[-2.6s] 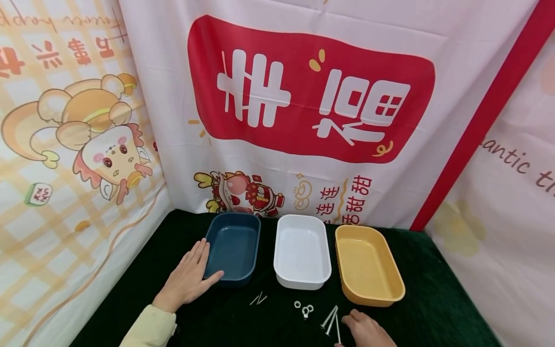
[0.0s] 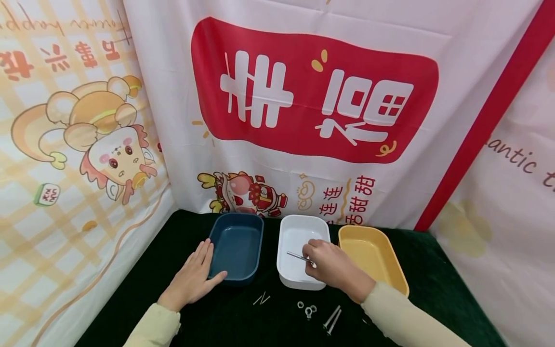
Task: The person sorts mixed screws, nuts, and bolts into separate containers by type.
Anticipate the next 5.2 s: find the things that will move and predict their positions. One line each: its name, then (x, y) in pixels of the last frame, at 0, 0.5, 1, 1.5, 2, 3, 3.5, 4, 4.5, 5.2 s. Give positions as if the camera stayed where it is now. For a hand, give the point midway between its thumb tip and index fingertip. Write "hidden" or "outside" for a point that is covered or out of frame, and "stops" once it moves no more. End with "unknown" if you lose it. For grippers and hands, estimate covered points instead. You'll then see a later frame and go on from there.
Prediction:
long silver bolt: (301, 258) (275, 241) (253, 240) (234, 242) stops
right hand: (302, 262) (276, 245) (254, 245) (253, 237) (274, 244) (321, 296) (331, 322) stops

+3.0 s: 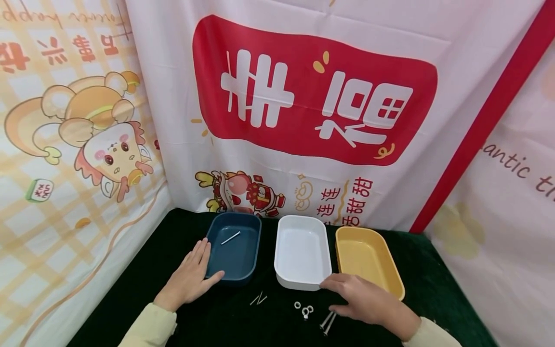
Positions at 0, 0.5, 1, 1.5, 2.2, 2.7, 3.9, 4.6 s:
long silver bolt: (330, 325) (330, 325) (330, 325) (331, 325) (332, 324) (329, 314) (299, 270) (260, 256)
right hand: (318, 297) (328, 323) (329, 327) (328, 324) (331, 324) (329, 314) (300, 270) (263, 257)

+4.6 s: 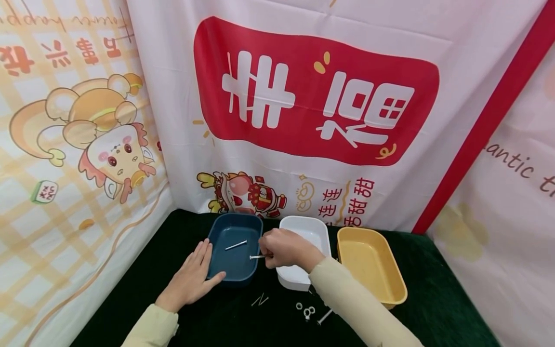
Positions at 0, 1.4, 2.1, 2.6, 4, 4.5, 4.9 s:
long silver bolt: (261, 256) (233, 244) stops
right hand: (264, 258) (264, 242) (299, 271) (317, 297) (324, 317) (327, 323) (324, 314)

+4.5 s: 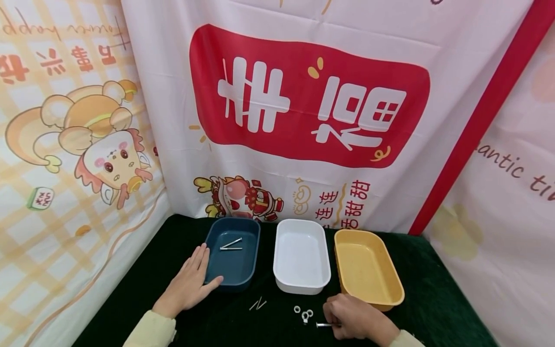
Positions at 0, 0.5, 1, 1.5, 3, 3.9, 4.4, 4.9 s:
long silver bolt: (327, 325) (322, 317) (312, 297) (298, 276) (241, 254) (231, 249) stops
right hand: (325, 326) (322, 317) (313, 298) (298, 278) (240, 251) (256, 242) (283, 249) (303, 260)

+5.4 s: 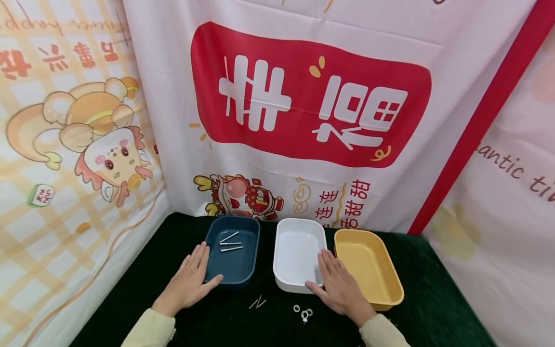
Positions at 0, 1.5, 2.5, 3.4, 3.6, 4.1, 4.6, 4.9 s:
small thin nail: (253, 305) (253, 305) (253, 305) (254, 301) (255, 301) (250, 307) (257, 286) (264, 265)
left hand: (212, 260) (242, 292) (246, 310) (245, 305) (244, 307) (241, 308) (249, 287) (255, 269)

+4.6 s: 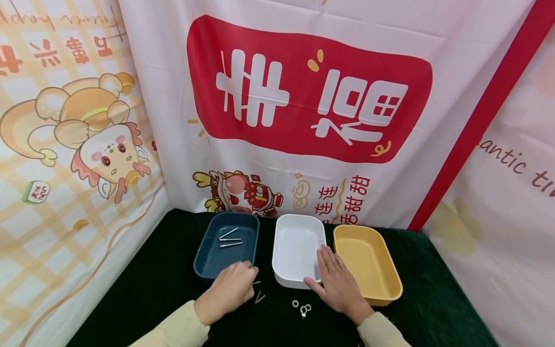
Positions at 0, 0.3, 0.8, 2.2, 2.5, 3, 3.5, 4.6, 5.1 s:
small thin nail: (256, 282) (262, 262) (280, 246) (291, 272) stops
small thin nail: (258, 297) (258, 297) (258, 297) (258, 297) (258, 297) (258, 297) (259, 296) (260, 299) (265, 284)
left hand: (248, 284) (253, 266) (274, 246) (262, 287) (257, 298) (254, 303) (253, 302) (249, 303) (254, 288)

